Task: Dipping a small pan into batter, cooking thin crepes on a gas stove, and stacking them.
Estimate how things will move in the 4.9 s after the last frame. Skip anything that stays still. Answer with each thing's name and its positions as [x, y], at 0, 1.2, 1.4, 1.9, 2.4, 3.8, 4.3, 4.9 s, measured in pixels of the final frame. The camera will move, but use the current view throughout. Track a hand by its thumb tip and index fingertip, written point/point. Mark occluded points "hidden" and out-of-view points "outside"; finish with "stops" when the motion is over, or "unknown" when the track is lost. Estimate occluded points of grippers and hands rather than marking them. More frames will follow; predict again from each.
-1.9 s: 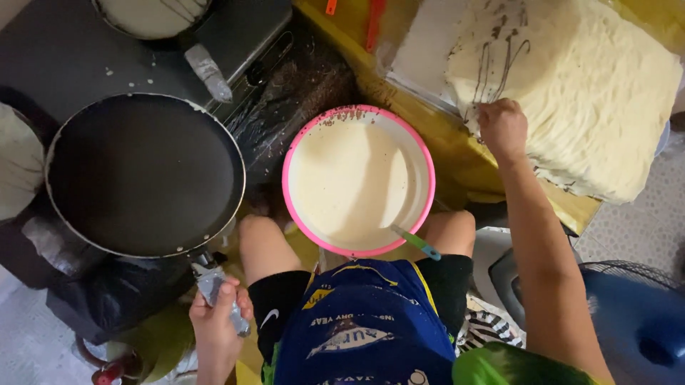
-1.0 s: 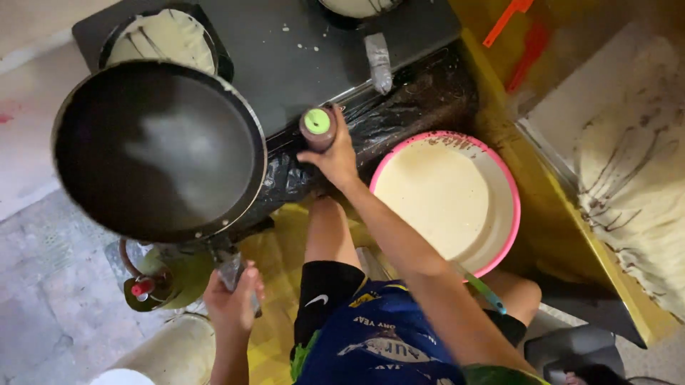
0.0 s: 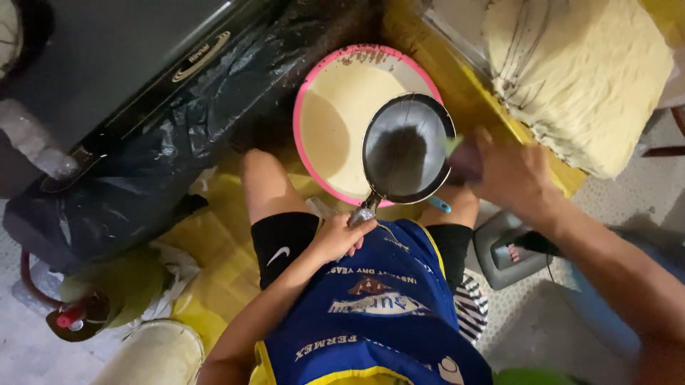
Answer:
small black frying pan with wrapped handle: [409, 149] [317, 108] [341, 123] [359, 121] [348, 102] [397, 134] [372, 142] [376, 141]
sauce squeeze bottle with green cap: [476, 164] [216, 75] stops
ladle with green handle: [435, 201] [410, 191] [405, 179] [448, 166] [425, 129] [453, 135] [452, 152] [408, 189]
left hand: [376, 219]/[360, 238] [300, 208]/[290, 224] [319, 203]/[303, 218] [325, 187]/[301, 192] [332, 165]/[323, 184] [368, 195]/[355, 207] [349, 195]/[331, 201] [321, 192]/[314, 194]
right hand: [463, 189]/[473, 142] [410, 199]/[418, 191] [427, 189]/[429, 193] [503, 196]/[498, 179] [487, 182]/[482, 157] [494, 191]/[502, 167] [488, 195]/[495, 178] [429, 210]/[426, 206]

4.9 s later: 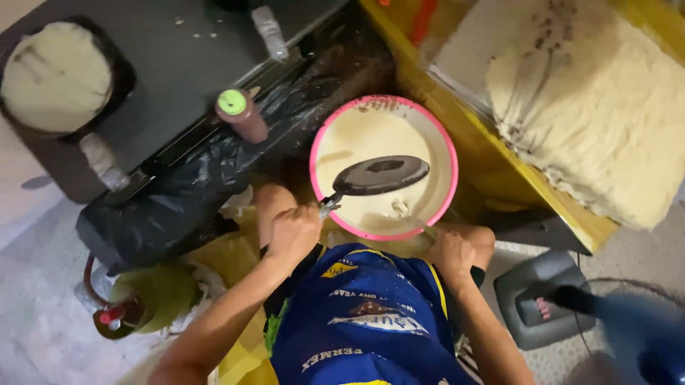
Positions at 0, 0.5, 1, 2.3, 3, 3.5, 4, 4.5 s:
small black frying pan with wrapped handle: [381, 175] [380, 159] [386, 149] [66, 93] stops
small black frying pan with wrapped handle: [57, 78] [57, 78] [57, 78] [560, 100] [517, 34] [163, 146] [221, 168] [368, 191]
sauce squeeze bottle with green cap: [243, 117] [243, 117] [243, 117] [243, 117] [243, 117] [243, 117] [293, 123] [409, 230]
left hand: [317, 215]/[312, 216] [309, 214]/[312, 214] [299, 241]/[312, 225] [155, 220]/[151, 228] [289, 205]/[274, 196] [240, 243]/[231, 243] [240, 261]/[229, 280] [342, 257]/[331, 266]
right hand: [437, 246]/[435, 242] [394, 220]/[411, 229] [109, 159]/[123, 165] [529, 207]/[549, 188] [524, 150]/[549, 116] [257, 179]/[265, 196] [272, 140]/[295, 96] [378, 244]/[402, 213]

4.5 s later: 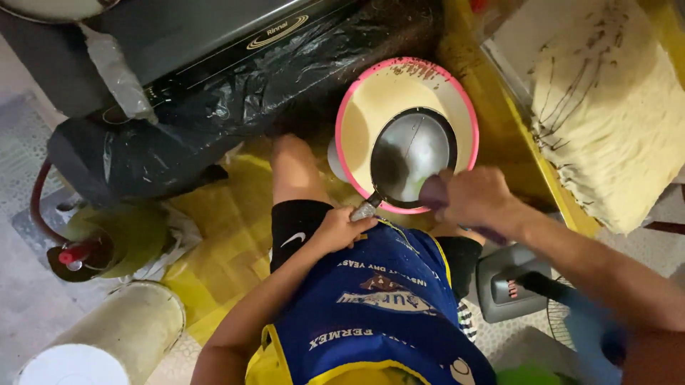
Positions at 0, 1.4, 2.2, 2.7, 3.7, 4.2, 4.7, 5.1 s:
small black frying pan with wrapped handle: [413, 157] [375, 126] [414, 121] [398, 99] [435, 139] [455, 133] [452, 142] [454, 130]
sauce squeeze bottle with green cap: [455, 202] [277, 56] stops
ladle with green handle: hidden [434, 203] [478, 178] [486, 133] [472, 147] [508, 142] [506, 150] [451, 203]
left hand: [376, 221]/[360, 228] [340, 209]/[318, 220] [369, 171]/[344, 172] [366, 150]/[352, 167] [400, 171]/[382, 181] [395, 193]/[382, 199] [395, 192]/[378, 198] [375, 175]/[353, 165]
right hand: [425, 211]/[449, 184] [440, 208]/[446, 201] [513, 220]/[518, 204] [518, 191]/[524, 164] [495, 199]/[505, 178] [516, 203]/[536, 180] [515, 205]/[533, 184] [465, 222]/[477, 214]

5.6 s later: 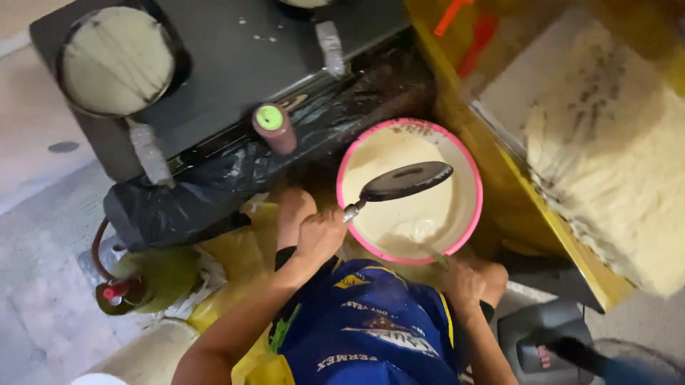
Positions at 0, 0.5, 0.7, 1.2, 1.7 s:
small black frying pan with wrapped handle: [407, 181] [383, 170] [388, 113] outside outside
small black frying pan with wrapped handle: [306, 3] [306, 3] outside [500, 53] [623, 165]
left hand: [349, 220]/[337, 222] [358, 233]/[346, 245] [359, 186]/[354, 202] [323, 27]/[327, 47] [305, 42]/[331, 63]
right hand: [440, 268]/[442, 261] [349, 51]/[355, 55] [322, 14]/[313, 24] [516, 166]/[505, 160] [549, 261]/[563, 257]

